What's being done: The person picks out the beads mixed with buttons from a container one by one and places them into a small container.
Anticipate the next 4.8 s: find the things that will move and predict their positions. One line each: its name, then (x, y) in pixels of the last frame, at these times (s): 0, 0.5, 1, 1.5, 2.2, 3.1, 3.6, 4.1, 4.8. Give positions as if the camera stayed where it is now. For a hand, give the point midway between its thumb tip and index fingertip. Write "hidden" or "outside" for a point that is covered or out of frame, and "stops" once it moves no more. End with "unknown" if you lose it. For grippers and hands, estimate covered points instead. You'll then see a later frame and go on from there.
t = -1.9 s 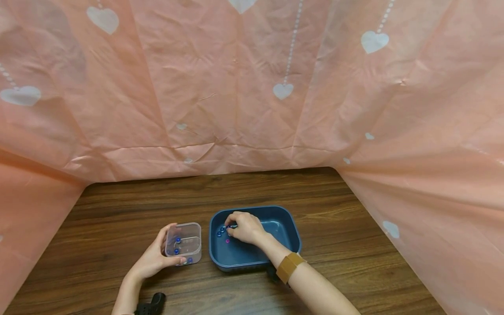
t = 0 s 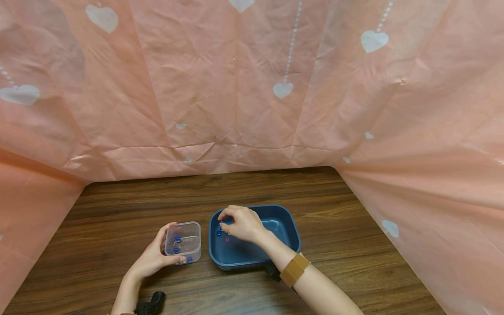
blue bead: (220, 221) (218, 219) (214, 218) (206, 216) (197, 216) (190, 222) (185, 222) (190, 242) (190, 242)
right hand: (224, 223) (221, 221) (217, 219) (211, 218) (202, 220) (195, 224) (189, 224) (191, 220) (194, 216)

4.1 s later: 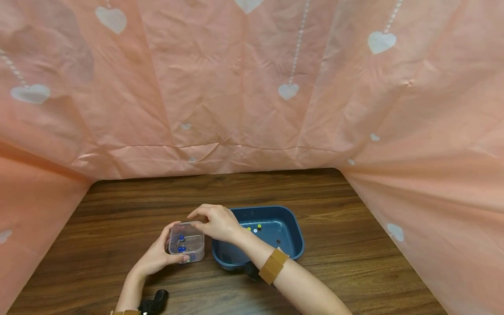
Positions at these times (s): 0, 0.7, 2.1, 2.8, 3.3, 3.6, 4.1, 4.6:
right hand: (195, 221) (199, 217) (210, 214) (213, 213) (216, 212) (220, 212) (228, 211) (229, 211)

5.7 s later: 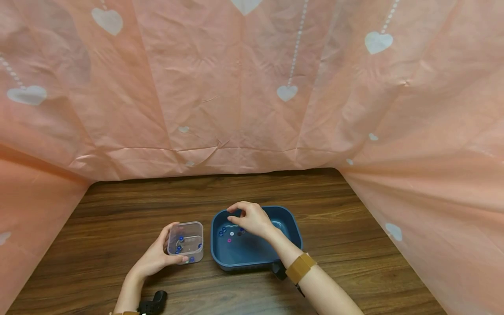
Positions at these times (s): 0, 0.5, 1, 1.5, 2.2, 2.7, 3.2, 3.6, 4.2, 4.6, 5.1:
right hand: (232, 215) (229, 220) (225, 224) (223, 229) (223, 234) (223, 234) (224, 234) (224, 234) (224, 237) (225, 236) (225, 232)

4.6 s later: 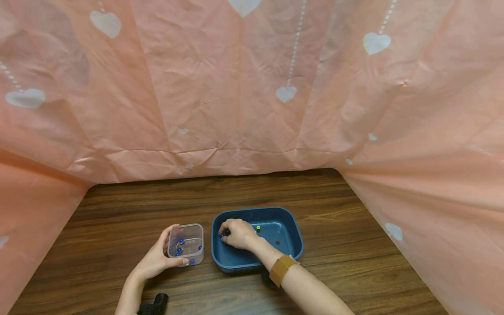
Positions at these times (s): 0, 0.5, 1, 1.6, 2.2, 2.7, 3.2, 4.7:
blue bead: (220, 235) (221, 233) (221, 230) (218, 226) (211, 223) (204, 222) (195, 224) (186, 228)
right hand: (226, 237) (225, 234) (226, 231) (222, 228) (214, 224) (207, 224) (199, 226) (191, 229)

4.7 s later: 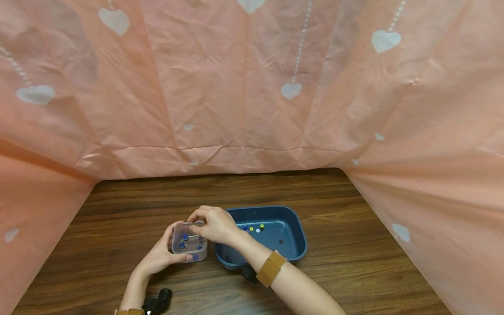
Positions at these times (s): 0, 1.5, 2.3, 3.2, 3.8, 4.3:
blue bead: (190, 224) (188, 237) stops
right hand: (194, 225) (200, 223) (208, 222) (218, 218) (223, 218) (228, 219)

